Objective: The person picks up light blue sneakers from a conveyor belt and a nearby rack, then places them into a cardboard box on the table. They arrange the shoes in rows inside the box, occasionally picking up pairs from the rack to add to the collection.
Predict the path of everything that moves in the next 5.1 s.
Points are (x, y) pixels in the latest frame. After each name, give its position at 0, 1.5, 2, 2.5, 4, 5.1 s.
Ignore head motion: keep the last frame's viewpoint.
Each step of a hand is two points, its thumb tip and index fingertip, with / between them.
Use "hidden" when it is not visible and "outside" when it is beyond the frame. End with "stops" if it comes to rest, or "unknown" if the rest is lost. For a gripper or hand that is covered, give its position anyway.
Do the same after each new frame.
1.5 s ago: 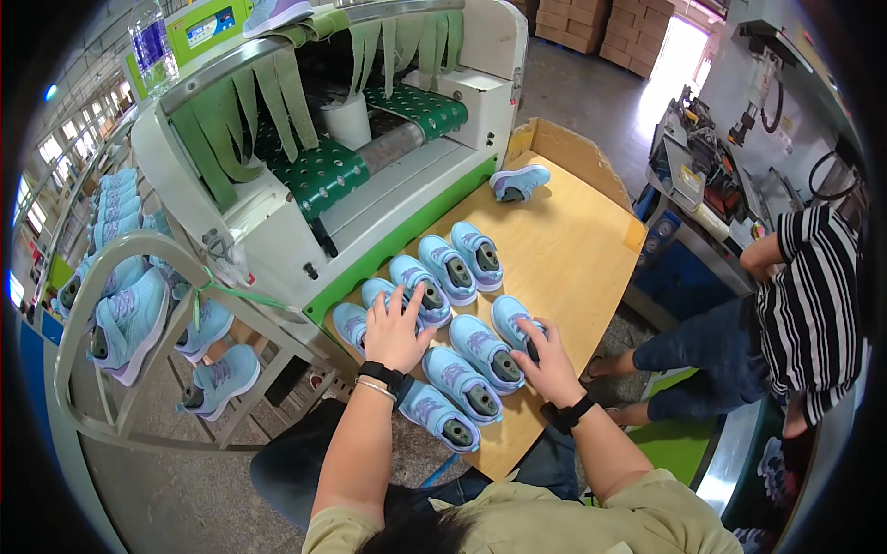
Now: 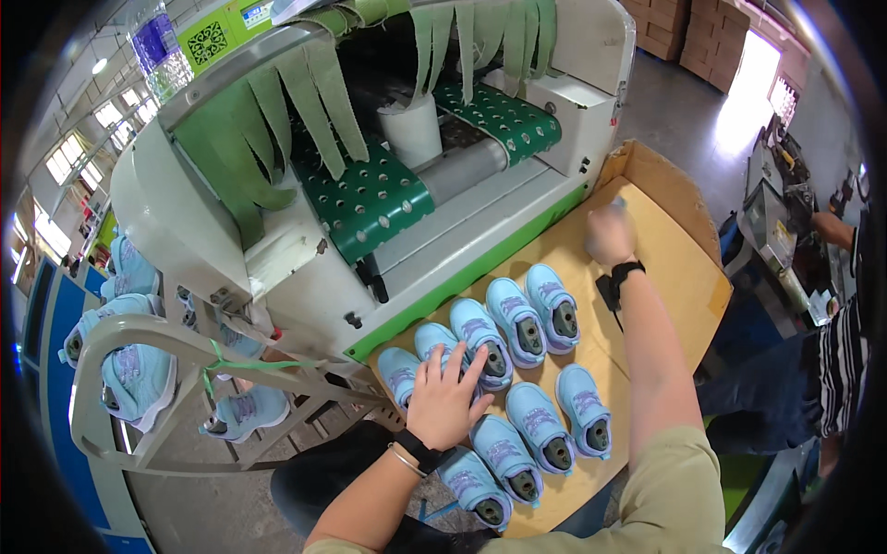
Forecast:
light blue sneaker: (610, 222) (611, 393) (611, 393) (605, 378) (468, 96) (468, 96)
light blue sneaker: hidden (581, 253) (610, 383) (367, 209) (330, 166) (330, 166)
light blue sneaker: hidden hidden hidden hidden (674, 271) (635, 252)
left hand: (486, 399)/(481, 350) (481, 393)/(477, 345) (514, 394)/(561, 389) (337, 223)/(399, 205) (492, 407)/(480, 360) (488, 424)/(481, 371)
right hand: (582, 223)/(591, 223) (590, 275)/(610, 249) (637, 375)/(641, 340) (605, 412)/(630, 367) (564, 425)/(569, 401) (617, 258)/(651, 247)

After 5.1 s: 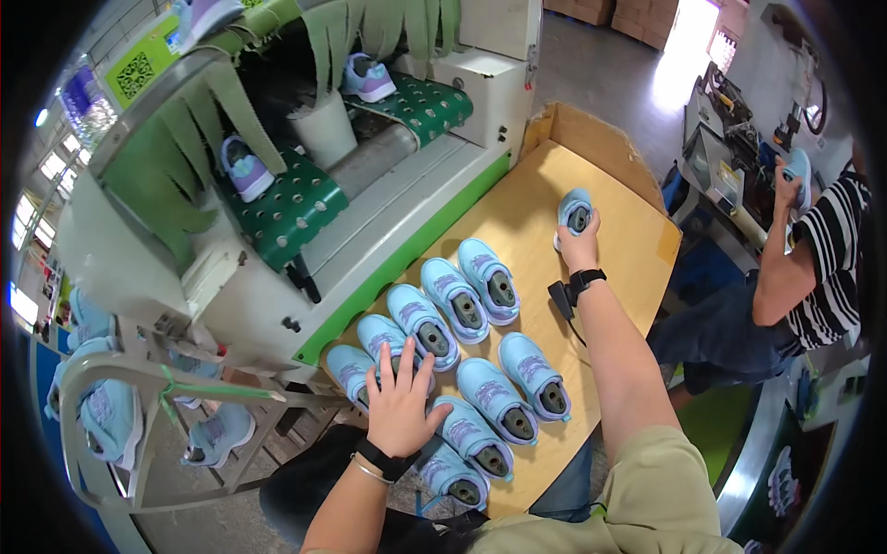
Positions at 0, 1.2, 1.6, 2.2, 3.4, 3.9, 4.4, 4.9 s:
light blue sneaker: (534, 375) (534, 375) (534, 375) (534, 375) (528, 377) (396, 85) (346, 103) (346, 103)
light blue sneaker: (488, 280) (403, 76) (367, 86) (367, 86) (367, 86) (367, 86) hidden hidden
light blue sneaker: (575, 216) (259, 204) (240, 193) (240, 193) (240, 193) (240, 193) (240, 193) hidden
light blue sneaker: hidden hidden hidden (645, 223) (272, 225) (266, 196) (223, 212) (223, 212)
left hand: (447, 406)/(430, 354) (269, 233)/(332, 211) (448, 403)/(425, 350) (434, 405)/(416, 357) (264, 220)/(325, 201) (287, 231)/(333, 214) (445, 392)/(423, 343) (435, 386)/(420, 341)
right hand: (559, 224)/(594, 209) (440, 102)/(435, 56) (495, 364)/(471, 326) (612, 233)/(649, 210) (548, 404)/(557, 356) (431, 119)/(426, 66) (526, 413)/(515, 369) (520, 432)/(521, 385)

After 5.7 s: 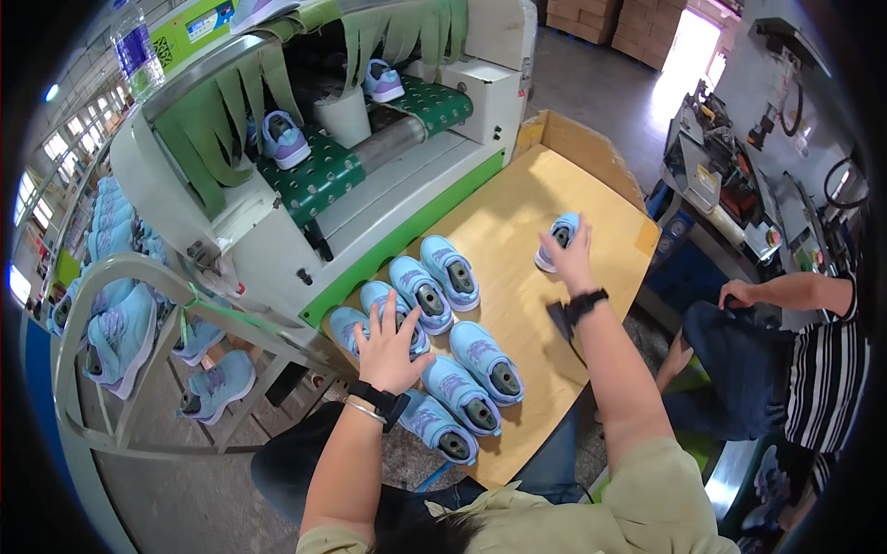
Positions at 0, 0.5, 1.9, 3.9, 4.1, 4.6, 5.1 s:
light blue sneaker: (559, 241) (517, 332) stops
light blue sneaker: hidden hidden hidden (539, 187) (542, 184) (565, 210) (547, 310)
right hand: (543, 244)/(575, 222) (529, 358)/(529, 314) (519, 363)/(533, 325) (522, 290)/(523, 273) (506, 219)/(511, 191) (548, 208)/(571, 188) (557, 342)/(561, 300)

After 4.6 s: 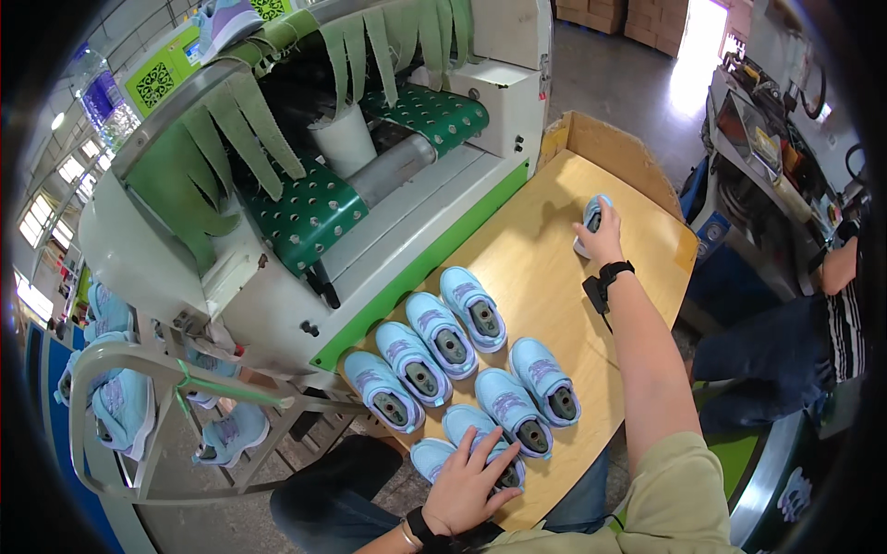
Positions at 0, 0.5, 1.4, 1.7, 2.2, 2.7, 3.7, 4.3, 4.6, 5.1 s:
light blue sneaker: (593, 224) (577, 351) (577, 361) stops
light blue sneaker: hidden hidden (536, 331) (536, 331) (536, 331) (539, 227) (626, 342) (615, 347) stops
light blue sneaker: hidden hidden hidden hidden hidden hidden hidden (556, 217) (555, 216) (581, 243)
right hand: (574, 222)/(598, 198) (589, 377)/(592, 330) (581, 377)/(595, 337) (580, 380)/(595, 340) (584, 356)/(592, 339) (556, 241)/(571, 227) (617, 342)/(640, 305) (614, 307)/(621, 293) (566, 233)/(555, 200) (575, 227)/(596, 206)

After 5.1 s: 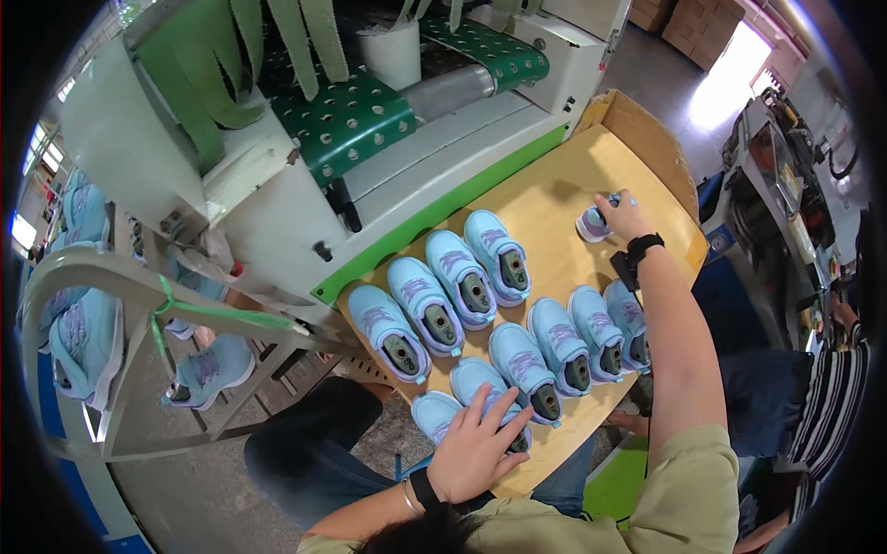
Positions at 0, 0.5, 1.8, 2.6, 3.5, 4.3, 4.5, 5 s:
light blue sneaker: (629, 324) (629, 324) (629, 324) (629, 324) (629, 324) (630, 315) (652, 230) (471, 17)
light blue sneaker: (604, 217) (533, 250) stops
light blue sneaker: hidden hidden hidden (630, 217) (612, 210) (342, 112) (342, 104) (295, 43)
right hand: (602, 200)/(624, 186) (554, 292)/(554, 254) (540, 359)/(549, 332) (543, 361)/(553, 334) (617, 237)/(623, 206) (626, 339)/(651, 307) (656, 260)/(681, 221) (497, 122)/(498, 82)

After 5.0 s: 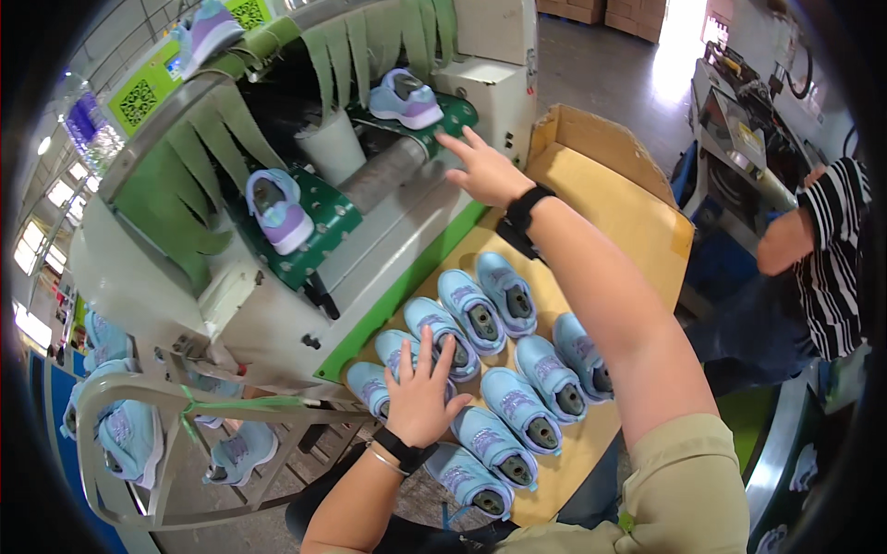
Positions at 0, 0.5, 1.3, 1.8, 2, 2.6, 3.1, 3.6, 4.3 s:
light blue sneaker: (582, 353) (582, 353) (594, 365) (588, 240) (444, 75) (384, 101) stops
light blue sneaker: hidden (514, 230) (437, 337) (298, 221) (285, 225) (260, 208) stops
light blue sneaker: hidden hidden hidden hidden hidden hidden (621, 209) (577, 190) (614, 258)
left hand: (468, 401)/(452, 339) (468, 402)/(452, 336) (360, 338)/(455, 305) (275, 243)/(324, 219) (277, 251)/(324, 226) (479, 410)/(457, 364) unknown
right hand: (454, 176)/(447, 137) (558, 262)/(567, 247) (594, 353)/(597, 303) (608, 257)/(622, 209) (475, 106)/(481, 63) (593, 394)/(587, 360) (587, 401)/(581, 367) (533, 204)/(542, 173) (609, 280)/(625, 240)

